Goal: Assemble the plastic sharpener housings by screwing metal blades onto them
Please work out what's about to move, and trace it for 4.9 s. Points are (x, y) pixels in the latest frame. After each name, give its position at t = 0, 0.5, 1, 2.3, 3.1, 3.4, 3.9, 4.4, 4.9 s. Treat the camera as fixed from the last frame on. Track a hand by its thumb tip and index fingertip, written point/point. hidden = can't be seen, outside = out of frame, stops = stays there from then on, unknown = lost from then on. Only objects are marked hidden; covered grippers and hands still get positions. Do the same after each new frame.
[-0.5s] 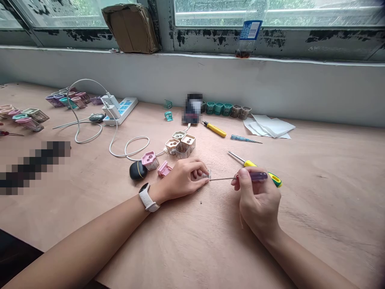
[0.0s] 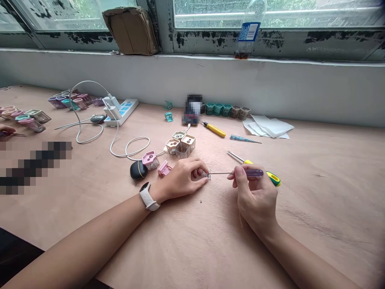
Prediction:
purple-handled screwdriver: (245, 173) (243, 172) (243, 172) (238, 178) (243, 176) stops
right hand: (235, 169)/(236, 170) (234, 169)/(235, 170) (234, 169)/(235, 171) (228, 177)/(230, 177) (233, 175)/(234, 175) stops

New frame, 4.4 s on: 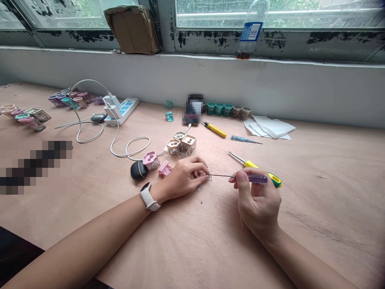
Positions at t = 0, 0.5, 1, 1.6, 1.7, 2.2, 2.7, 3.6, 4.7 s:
purple-handled screwdriver: (247, 178) (247, 178) (243, 177) (240, 179) (239, 180) (237, 179) (235, 179) (232, 180) (235, 178)
clear plastic sharpener housing: (208, 176) (206, 174) (207, 174) (206, 173) (204, 172) (201, 168) stops
tiny screw: (209, 175) (210, 174) (211, 174) (209, 173) (208, 171) (205, 168) (204, 166) (203, 165) hidden
left hand: (210, 177)/(211, 176) (209, 179)/(212, 173) (209, 180)/(213, 172) (207, 177)/(214, 170) (206, 175)/(213, 168) (204, 171)/(210, 163) stops
right hand: (237, 176)/(238, 175) (236, 175)/(238, 175) (234, 174)/(235, 175) (229, 178)/(232, 176) (229, 178)/(232, 177) (231, 171)/(234, 180) (228, 174)/(235, 185) (225, 175)/(231, 181) (228, 171)/(235, 180)

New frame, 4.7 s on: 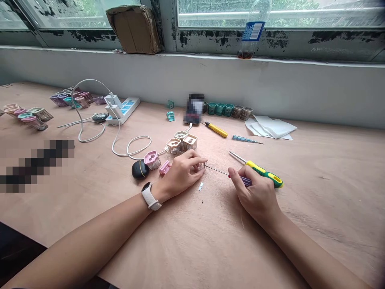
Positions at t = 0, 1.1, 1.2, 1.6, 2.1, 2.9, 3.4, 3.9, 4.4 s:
right hand: (229, 171)/(236, 180) (227, 175)/(231, 177) (227, 174)/(231, 178) (227, 176)/(230, 176) (226, 177)/(231, 175) (227, 177)/(230, 175) (224, 176)/(230, 179) (225, 178)/(225, 176) (228, 176)/(231, 173)

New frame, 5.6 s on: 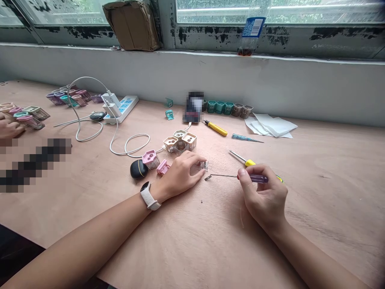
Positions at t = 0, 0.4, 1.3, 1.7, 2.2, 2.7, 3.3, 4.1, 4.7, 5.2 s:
small metal blade: (208, 177) (209, 179) (211, 182) (210, 179) (211, 178) (214, 177) (218, 174) stops
left hand: (204, 170)/(208, 162) (206, 172)/(210, 163) (208, 179)/(214, 164) (205, 177)/(210, 173) (209, 182)/(210, 181) (208, 172)/(211, 173) (209, 180)/(215, 182) (210, 179)/(216, 181) (209, 178)/(215, 182) (209, 176)/(221, 176)

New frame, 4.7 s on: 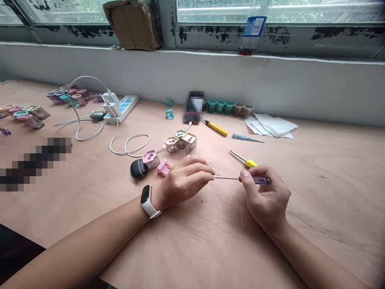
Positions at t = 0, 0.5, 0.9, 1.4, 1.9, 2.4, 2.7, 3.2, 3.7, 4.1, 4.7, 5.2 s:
purple-handled screwdriver: (249, 180) (249, 180) (249, 179) (248, 179) (247, 179) (247, 178) (246, 178) (246, 178) (246, 179) (237, 193) (248, 178) (250, 177)
small metal blade: (217, 175) (216, 174) (214, 167) (210, 165) (204, 162) (205, 164) hidden hidden hidden hidden hidden hidden
tiny screw: (202, 201) (202, 201) (202, 201) (202, 201) (202, 201) (202, 201) (202, 201) (202, 201) (202, 201) (203, 202) (210, 178) (211, 177)
left hand: (210, 178)/(216, 181) (210, 176)/(221, 176) (210, 170)/(214, 169) (206, 166)/(210, 165) (204, 165)/(207, 159) (203, 164)/(206, 163) (202, 164)/(207, 162) (203, 169)/(211, 161) stops
right hand: (243, 171)/(247, 179) (243, 171)/(247, 179) (243, 170)/(247, 178) (243, 171)/(246, 178) (241, 171)/(245, 177) (241, 171)/(245, 178) (240, 172)/(244, 178) (240, 171)/(243, 178) (240, 172)/(244, 179) (230, 184)/(237, 194) (242, 169)/(247, 178) (244, 168)/(247, 176)

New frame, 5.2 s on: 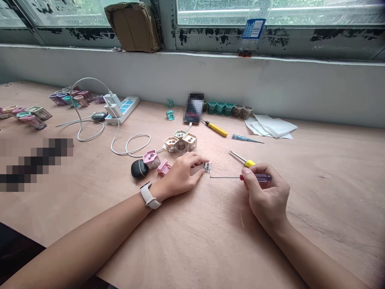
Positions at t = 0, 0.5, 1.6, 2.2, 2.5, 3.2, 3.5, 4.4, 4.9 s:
purple-handled screwdriver: (249, 177) (251, 177) (250, 179) (249, 178) (249, 179) (250, 178) (249, 176) (243, 174) (240, 176)
tiny screw: (211, 177) (211, 176) (211, 173) (209, 173) (209, 173) (209, 171) (210, 168) stops
left hand: (203, 171)/(212, 162) (210, 177)/(214, 176) (208, 174)/(212, 175) (204, 171)/(209, 160) (204, 171)/(209, 163) (204, 168)/(211, 163) stops
right hand: (243, 168)/(247, 176) (247, 166)/(249, 174) (243, 170)/(247, 177) (245, 170)/(247, 178) (244, 170)/(247, 177) (246, 169)/(247, 176) (244, 169)/(246, 175) (237, 170)/(240, 173) (233, 174)/(238, 175)

